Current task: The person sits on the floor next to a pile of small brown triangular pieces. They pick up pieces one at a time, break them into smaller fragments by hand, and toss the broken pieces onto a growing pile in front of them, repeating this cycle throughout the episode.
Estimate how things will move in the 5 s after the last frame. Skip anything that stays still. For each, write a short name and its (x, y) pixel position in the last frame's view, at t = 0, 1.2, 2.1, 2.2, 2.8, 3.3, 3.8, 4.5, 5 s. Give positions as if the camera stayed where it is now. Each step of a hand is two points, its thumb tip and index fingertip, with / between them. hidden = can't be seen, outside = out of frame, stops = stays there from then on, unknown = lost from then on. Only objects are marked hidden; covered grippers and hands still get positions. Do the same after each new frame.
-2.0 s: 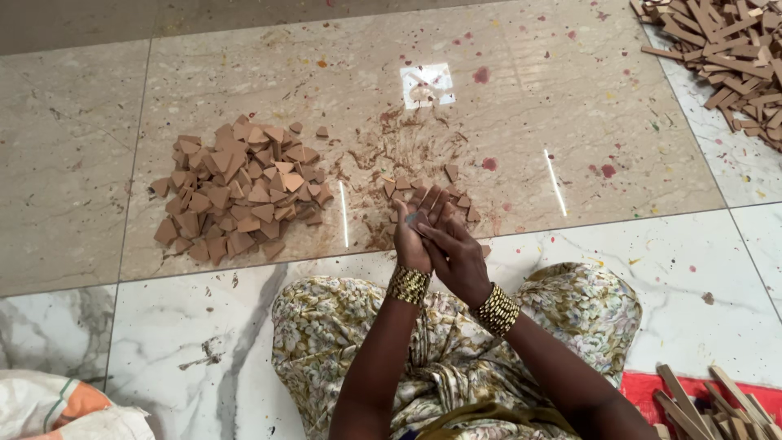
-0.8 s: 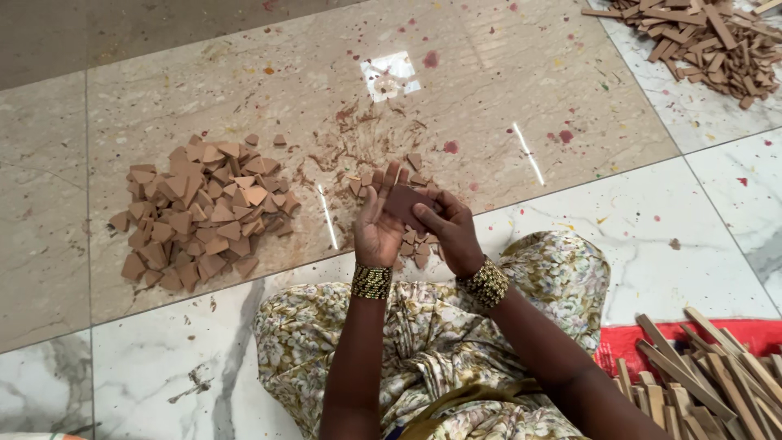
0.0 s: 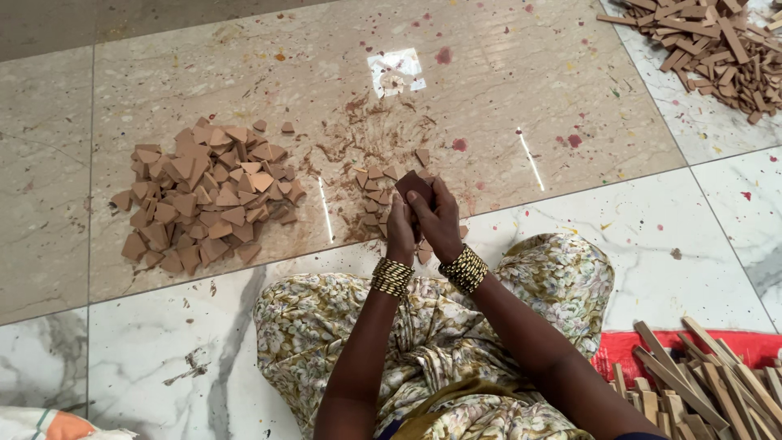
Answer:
dark brown sandpaper piece: (413, 189) (402, 204) (393, 197) (396, 196) (399, 197) (388, 214) (414, 187) (386, 198) (400, 200)
left hand: (393, 188)/(418, 205) (374, 189)/(393, 186) (364, 190)/(385, 181) (361, 192)/(386, 174) (361, 189)/(383, 174) (340, 194)/(369, 166) (377, 192)/(377, 173) (356, 202)/(389, 185) (363, 192)/(392, 171)
right hand: (411, 192)/(417, 187) (401, 201)/(405, 194) (403, 205)/(404, 189) (408, 199)/(410, 190) (407, 203)/(407, 196) (394, 228)/(387, 214) (420, 189)/(420, 178) (393, 196)/(401, 179) (399, 196)/(405, 184)

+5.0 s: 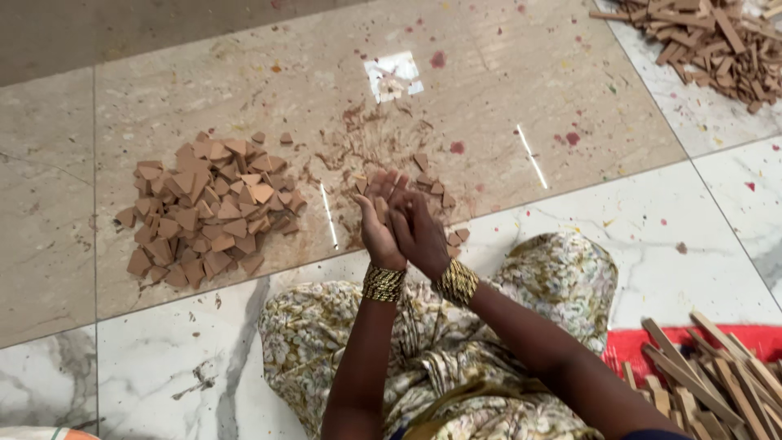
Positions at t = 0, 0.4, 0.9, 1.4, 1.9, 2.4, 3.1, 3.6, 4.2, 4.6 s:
dark brown sandpaper piece: (400, 205) (393, 207) (403, 200) (418, 192) (393, 214) (397, 224) (394, 225) (415, 196) (385, 218) (391, 214)
small brown triangular piece: (381, 210) (383, 213) (385, 217) (387, 220) (391, 229) hidden hidden (399, 218) hidden hidden
left hand: (363, 200)/(390, 177) (369, 195)/(398, 176) (371, 194)/(400, 171) (356, 196)/(384, 207) (366, 198)/(390, 224) (373, 194)/(387, 219) (377, 198)/(396, 221) (376, 193)/(395, 224) (356, 204)/(396, 195) (366, 204)/(388, 194)
right hand: (398, 202)/(404, 190) (397, 203)/(407, 190) (406, 193)/(410, 183) (414, 200)/(424, 173) (405, 214)/(392, 205) (411, 224)/(399, 214) (406, 213)/(408, 208) (421, 190)/(427, 190) (387, 229)/(382, 218) (403, 221)/(399, 208)

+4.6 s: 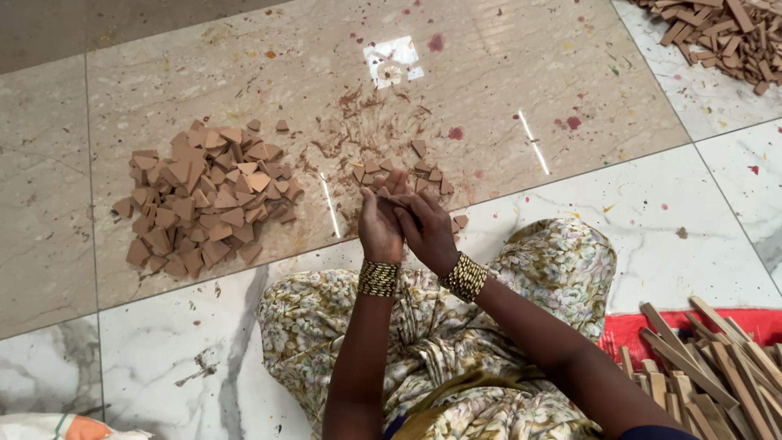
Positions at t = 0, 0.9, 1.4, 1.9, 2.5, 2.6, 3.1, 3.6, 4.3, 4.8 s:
dark brown sandpaper piece: (389, 202) (390, 214) (270, 184) (420, 205) (417, 219) (427, 210) (405, 192) (399, 197) (398, 189) (392, 203)
left hand: (364, 192)/(386, 181) (364, 209)/(383, 213) (231, 207)/(251, 182) (370, 172)/(365, 171) (392, 179)/(381, 165) (403, 187)/(377, 164) (379, 177)/(401, 180) (368, 180)/(399, 166) (367, 179)/(402, 156) (361, 183)/(393, 160)
right hand: (400, 209)/(397, 195) (373, 214)/(380, 215) (258, 176)/(256, 155) (411, 200)/(416, 183) (416, 208)/(423, 200) (427, 204)/(432, 195) (400, 187)/(404, 189) (392, 195)/(414, 172) (393, 189)/(408, 183) (383, 200)/(399, 185)

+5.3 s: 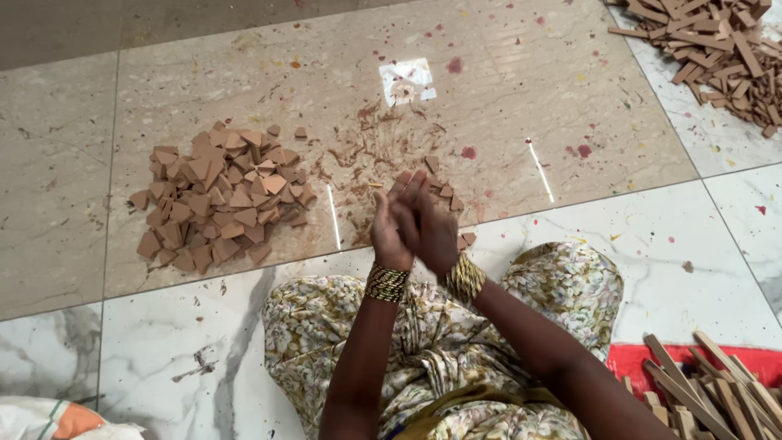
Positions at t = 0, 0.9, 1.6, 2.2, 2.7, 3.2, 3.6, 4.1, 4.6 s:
dark brown sandpaper piece: (402, 213) (413, 210) (422, 191) (414, 204) (407, 208) (427, 197) (414, 204) (414, 200) (411, 218)
left hand: (376, 191)/(410, 172) (375, 196)/(411, 199) (391, 197)/(410, 202) (385, 202)/(409, 205) (380, 201)/(412, 198) (411, 197)/(421, 215) (387, 201)/(404, 206) (390, 203)/(407, 201) (387, 192)/(408, 214)
right hand: (398, 205)/(409, 196) (411, 208)/(420, 203) (410, 196)/(420, 198) (404, 204)/(413, 200) (405, 204)/(409, 197) (423, 198)/(427, 199) (411, 199)/(420, 204) (408, 198)/(415, 203) (412, 217)/(410, 214)

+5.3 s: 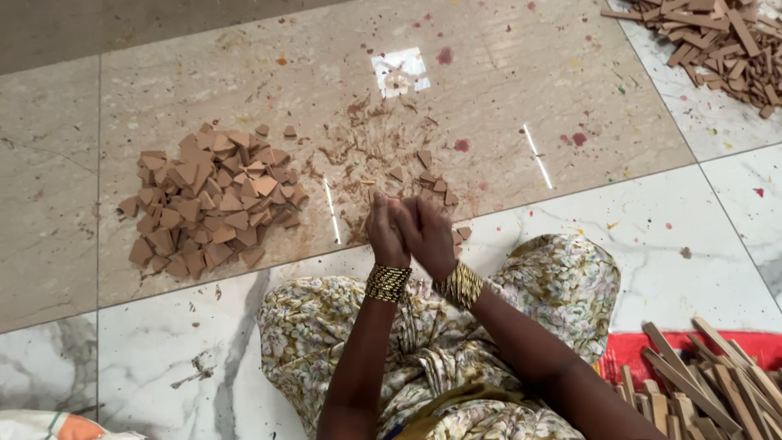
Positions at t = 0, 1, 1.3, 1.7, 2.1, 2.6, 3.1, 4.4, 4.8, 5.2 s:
dark brown sandpaper piece: (402, 211) (396, 206) (397, 209) (397, 226) (403, 204) (396, 225) (405, 204) (408, 208) (414, 189) (400, 211)
left hand: (373, 191)/(393, 219) (359, 197)/(401, 176) (351, 200)/(393, 177) (362, 199)/(408, 182) (355, 196)/(400, 178) (360, 191)/(405, 172) (356, 187)/(396, 170) (364, 187)/(407, 177) (361, 191)/(393, 184) (365, 195)/(406, 177)
right hand: (400, 197)/(411, 204) (404, 210)/(412, 190) (402, 215)/(401, 205) (404, 224)/(401, 213) (411, 216)/(407, 206) (407, 221)/(404, 212) (411, 213)/(411, 199) (400, 213)/(420, 202) (418, 192)/(427, 175) (403, 204)/(407, 195)

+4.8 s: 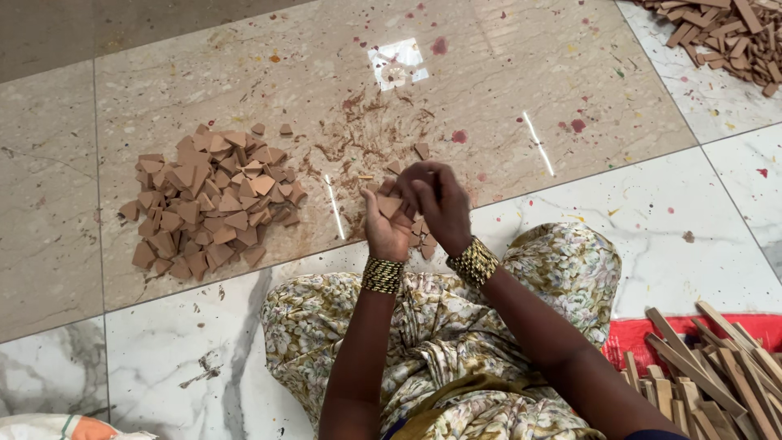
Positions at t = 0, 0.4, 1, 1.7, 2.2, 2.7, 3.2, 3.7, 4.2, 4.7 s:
dark brown sandpaper piece: (412, 183) (399, 205) (427, 209) (403, 208) (411, 201) (400, 200) (409, 190) (412, 185) (348, 193) (392, 196)
small brown triangular piece: (389, 205) (389, 209) (389, 213) (396, 216) (400, 218) (398, 213) (396, 209) (404, 208) hidden hidden
left hand: (359, 187)/(391, 179) (363, 191)/(404, 171) (365, 183)/(399, 187) (379, 201)/(381, 193) (378, 185)/(406, 214) (377, 188)/(400, 191) (380, 187)/(397, 195) (387, 190)/(409, 201) (300, 206)/(336, 205) (350, 191)/(357, 198)
right hand: (416, 186)/(424, 168) (401, 199)/(405, 189) (426, 205)/(427, 196) (399, 206)/(401, 207) (412, 204)/(418, 207) (396, 192)/(406, 202) (404, 186)/(405, 191) (406, 172)/(409, 176) (336, 188)/(338, 184) (378, 186)/(376, 185)

